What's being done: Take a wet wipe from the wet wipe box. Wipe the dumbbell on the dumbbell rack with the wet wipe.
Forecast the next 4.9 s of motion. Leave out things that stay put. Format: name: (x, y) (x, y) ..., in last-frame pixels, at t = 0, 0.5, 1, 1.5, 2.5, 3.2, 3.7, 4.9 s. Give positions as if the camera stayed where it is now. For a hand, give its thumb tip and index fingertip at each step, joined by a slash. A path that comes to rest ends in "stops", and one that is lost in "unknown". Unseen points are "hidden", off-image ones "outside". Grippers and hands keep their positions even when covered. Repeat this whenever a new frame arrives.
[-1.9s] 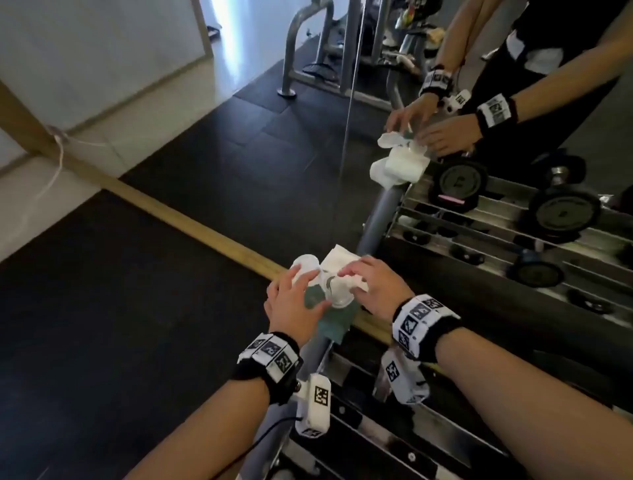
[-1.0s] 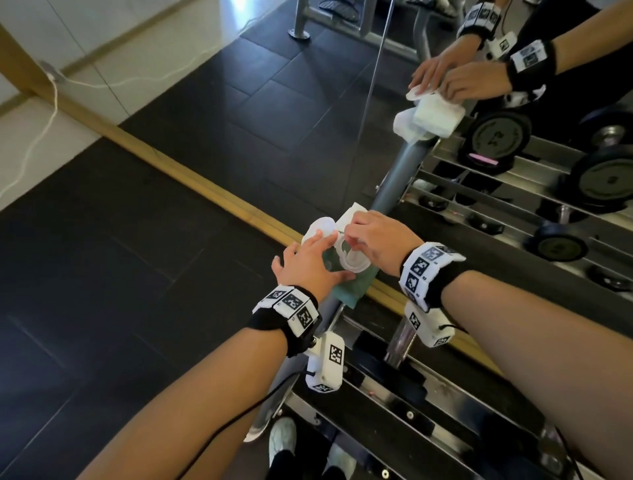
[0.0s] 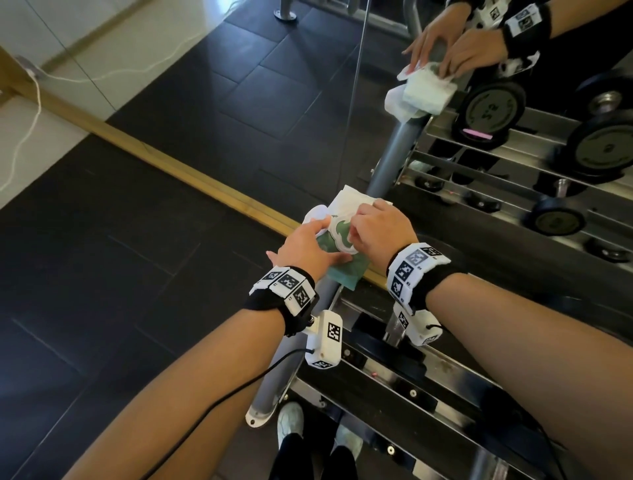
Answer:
white wet wipe: hidden hidden (356, 236) (359, 235) (486, 303) (489, 326) (468, 326) (451, 322)
left hand: (353, 253)/(329, 218) (351, 254)/(328, 217) (354, 252)/(327, 212) (359, 249)/(329, 206) (477, 287)/(476, 268) (465, 276)/(465, 255) (440, 343)/(458, 296) (444, 290)/(446, 269)
right hand: (347, 228)/(353, 228) (353, 229)/(359, 231) (355, 234)/(353, 228) (353, 232)/(353, 233) (528, 235)/(532, 236) (546, 302)/(567, 279) (478, 350)/(483, 310) (475, 295)/(480, 300)

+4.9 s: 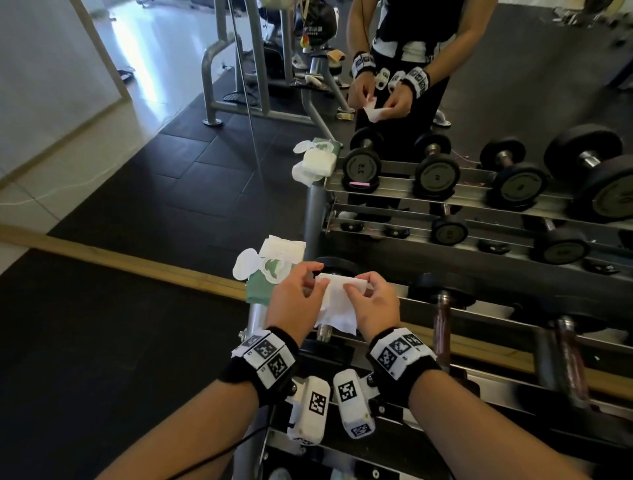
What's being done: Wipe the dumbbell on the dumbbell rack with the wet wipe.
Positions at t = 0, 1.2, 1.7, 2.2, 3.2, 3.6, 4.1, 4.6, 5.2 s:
white wet wipe: (337, 302) (323, 294) (323, 308) (307, 281) (316, 319) (315, 319) (318, 315) (318, 320) (329, 318)
left hand: (325, 281)/(323, 268) (312, 295)/(309, 289) (310, 295)/(301, 289) (300, 337)/(296, 328) (317, 343)/(303, 332) stops
right hand: (349, 281)/(352, 283) (329, 300)/(328, 284) (329, 297)/(333, 287) (326, 284)/(302, 283) (346, 335)/(313, 333) (349, 336)/(312, 330) (351, 333)/(314, 325) (348, 337)/(312, 332) (339, 337)/(326, 333)

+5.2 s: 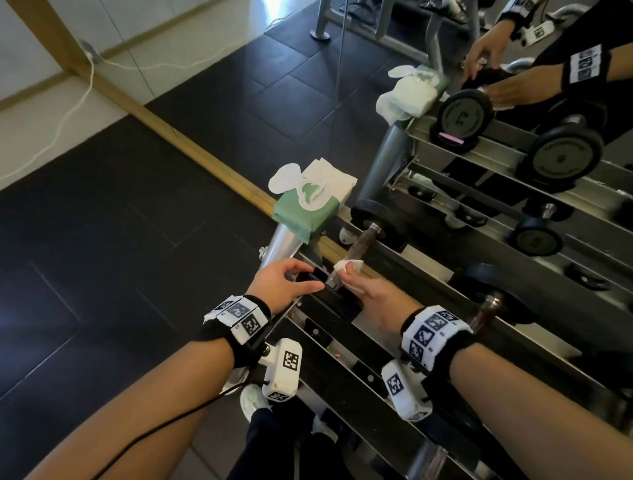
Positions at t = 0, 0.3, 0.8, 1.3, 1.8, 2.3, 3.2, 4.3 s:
white wet wipe: (347, 266) (379, 251) (374, 264) (371, 265) (379, 265) (372, 271) (362, 273) (366, 269)
right hand: (349, 289)/(338, 280) (374, 260)/(370, 244) (378, 258)/(365, 242) (378, 263)/(372, 241) (387, 266)/(383, 244) (383, 268)/(377, 253) (369, 272)/(364, 249) (363, 265)/(365, 249)

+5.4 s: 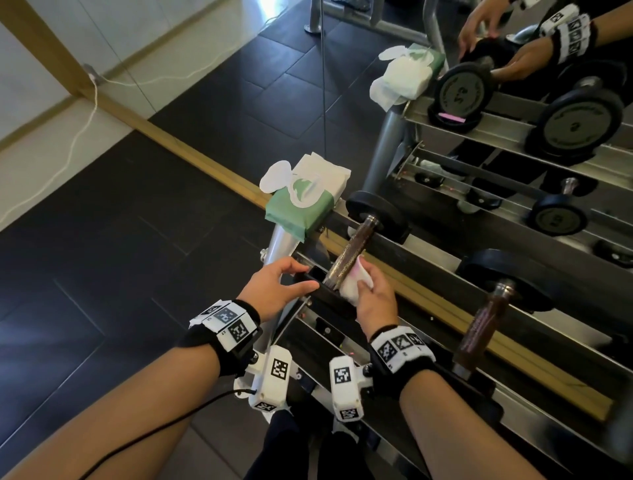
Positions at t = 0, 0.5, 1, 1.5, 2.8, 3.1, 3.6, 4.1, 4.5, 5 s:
white wet wipe: (355, 281) (357, 276) (355, 276) (353, 277) (368, 250) (370, 263) (366, 249) (344, 245) (337, 229) (334, 237)
right hand: (358, 279)/(353, 258) (359, 276)/(358, 253) (358, 286)/(356, 253) (353, 288)/(345, 256) (365, 247)/(368, 234) (364, 258)/(366, 248) (373, 253)/(356, 232) (353, 245)/(336, 242) (339, 227)/(329, 233) (337, 228)/(328, 239)

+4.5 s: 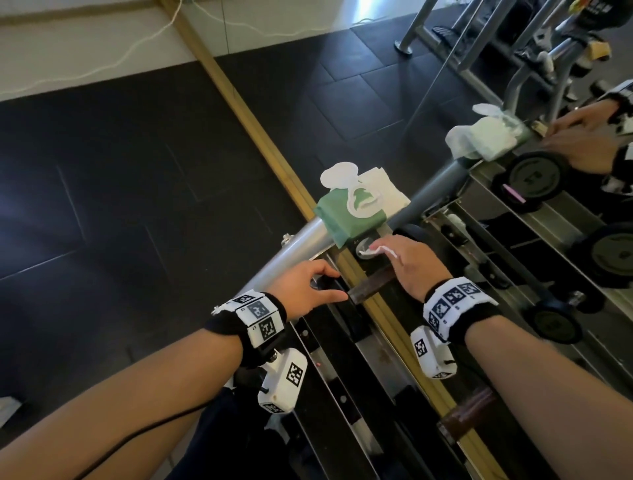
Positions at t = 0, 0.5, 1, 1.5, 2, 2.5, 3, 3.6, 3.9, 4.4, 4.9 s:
white wet wipe: (382, 251) (377, 258) (371, 269) (367, 272) (368, 281) (393, 274) (372, 306) (535, 400) (556, 430) (507, 419) (537, 440)
left hand: (347, 296)/(340, 278) (345, 294)/(340, 274) (346, 294)/(338, 277) (346, 296)/(340, 278) (344, 295)/(339, 279) (345, 295)/(339, 279) (346, 296)/(341, 282) (438, 371)/(441, 344) (473, 443)/(460, 399) (451, 458)/(448, 429) (453, 463)/(436, 419)
right hand: (386, 251)/(372, 252) (384, 251)/(371, 257) (370, 263)/(362, 273) (366, 268)/(358, 277) (372, 286)/(358, 288) (393, 281)/(380, 269) (368, 305)/(356, 296) (549, 386)/(524, 375) (567, 428)/(544, 411) (501, 434)/(493, 405) (551, 439)/(537, 413)

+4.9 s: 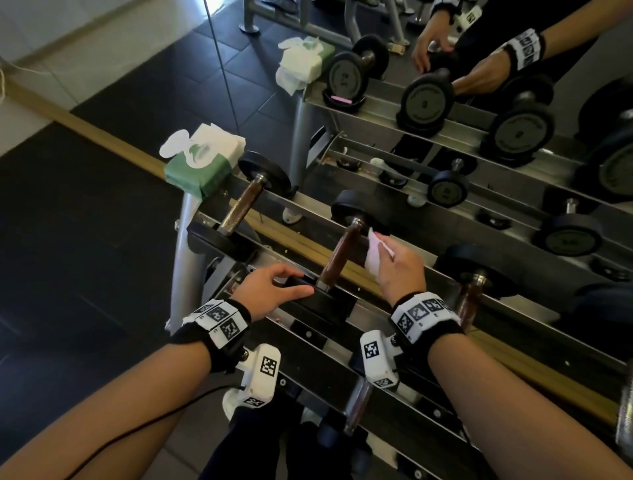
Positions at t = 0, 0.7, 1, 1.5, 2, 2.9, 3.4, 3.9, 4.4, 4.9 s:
white wet wipe: (376, 252) (366, 260) (345, 288) (348, 268) (351, 267) (355, 275) (345, 284) (348, 279) (350, 270) (353, 263)
right hand: (379, 245)/(372, 236) (370, 252)/(364, 232) (342, 271)/(332, 265) (347, 255)/(336, 250) (352, 254)/(349, 241) (363, 270)/(357, 254) (354, 279)/(350, 259) (354, 278)/(346, 258) (356, 265)/(350, 248) (359, 260)/(351, 243)

